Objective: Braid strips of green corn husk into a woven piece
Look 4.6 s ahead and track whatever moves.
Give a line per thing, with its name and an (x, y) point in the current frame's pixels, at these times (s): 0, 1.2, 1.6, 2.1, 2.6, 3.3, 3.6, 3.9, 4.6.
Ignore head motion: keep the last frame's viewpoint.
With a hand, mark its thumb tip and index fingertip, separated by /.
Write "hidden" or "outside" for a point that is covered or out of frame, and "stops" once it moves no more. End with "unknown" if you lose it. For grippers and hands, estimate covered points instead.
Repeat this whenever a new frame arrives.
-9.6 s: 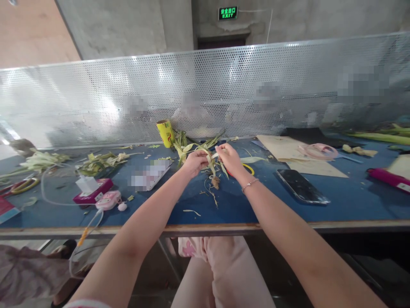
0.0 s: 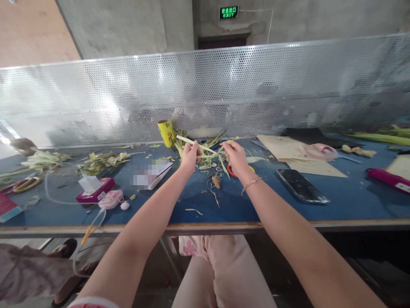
left hand: (196, 139)/(195, 147) (212, 148)/(210, 161) (209, 148)/(210, 162) (207, 147)/(204, 160) (215, 148)/(206, 161) (216, 154)/(217, 155) (215, 154)/(217, 155) (214, 155)/(216, 159) (213, 159)/(214, 157)

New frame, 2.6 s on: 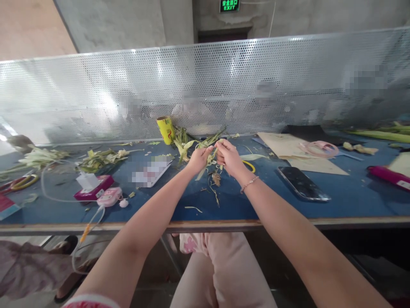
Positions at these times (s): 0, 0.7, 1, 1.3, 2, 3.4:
left hand: (215, 146)/(205, 159) (216, 152)/(217, 153) (215, 151)/(217, 153) (214, 152)/(216, 156) (213, 157)/(214, 154) (211, 150)/(210, 152)
right hand: (216, 141)/(217, 148) (215, 149)/(222, 144) (214, 148)/(221, 145) (215, 150)/(220, 145) (217, 150)/(221, 145) (212, 152)/(219, 147)

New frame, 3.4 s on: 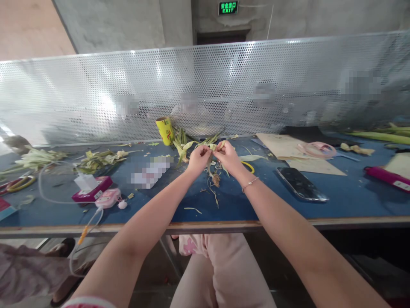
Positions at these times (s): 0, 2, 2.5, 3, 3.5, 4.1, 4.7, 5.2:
pale green corn husk braid: (212, 149) (204, 151) (204, 151) (204, 150) (203, 150) (205, 150) (205, 149) (208, 148)
right hand: (212, 152)/(219, 148) (208, 155)/(214, 159) (215, 143)/(215, 150) (209, 150)/(217, 153) (201, 154)/(203, 157) (209, 155)/(210, 156) (210, 155)/(209, 157) (212, 149)/(213, 146)

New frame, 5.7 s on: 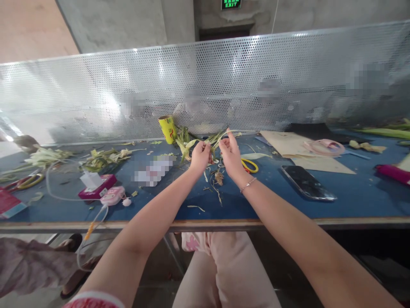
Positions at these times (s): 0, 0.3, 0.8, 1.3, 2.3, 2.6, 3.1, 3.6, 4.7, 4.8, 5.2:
left hand: (210, 143)/(208, 148) (210, 145)/(210, 149) (212, 145)/(209, 151) (211, 143)/(209, 150) (210, 140)/(206, 147) (216, 148)/(210, 143) (215, 149)/(211, 143) (209, 151)/(211, 144) stops
right hand: (220, 141)/(222, 130) (220, 140)/(216, 145) (216, 141)/(213, 147) (220, 139)/(217, 147) (212, 149)/(214, 149) (215, 146)/(215, 148) (216, 147)/(214, 148) (218, 147)/(216, 149) (218, 149)/(217, 149) (217, 149)/(215, 147) (214, 150)/(214, 145)

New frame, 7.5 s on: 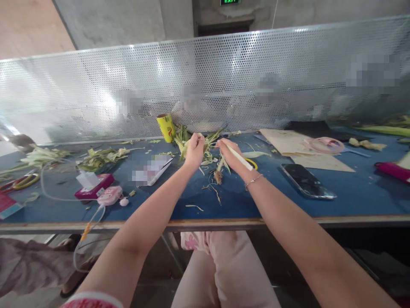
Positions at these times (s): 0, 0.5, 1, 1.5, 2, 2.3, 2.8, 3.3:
left hand: (205, 135)/(201, 143) (212, 142)/(208, 144) (209, 142)/(206, 144) (210, 142)/(207, 144) (214, 143)/(214, 142) (215, 142)/(215, 142) (215, 141)/(215, 143) (217, 146)/(213, 151)
right hand: (218, 141)/(219, 151) (218, 138)/(220, 148) (211, 148)/(214, 150) (212, 152)/(213, 150) (212, 147)/(214, 146) (212, 144)/(214, 146) (223, 133)/(219, 145) (219, 142)/(220, 144)

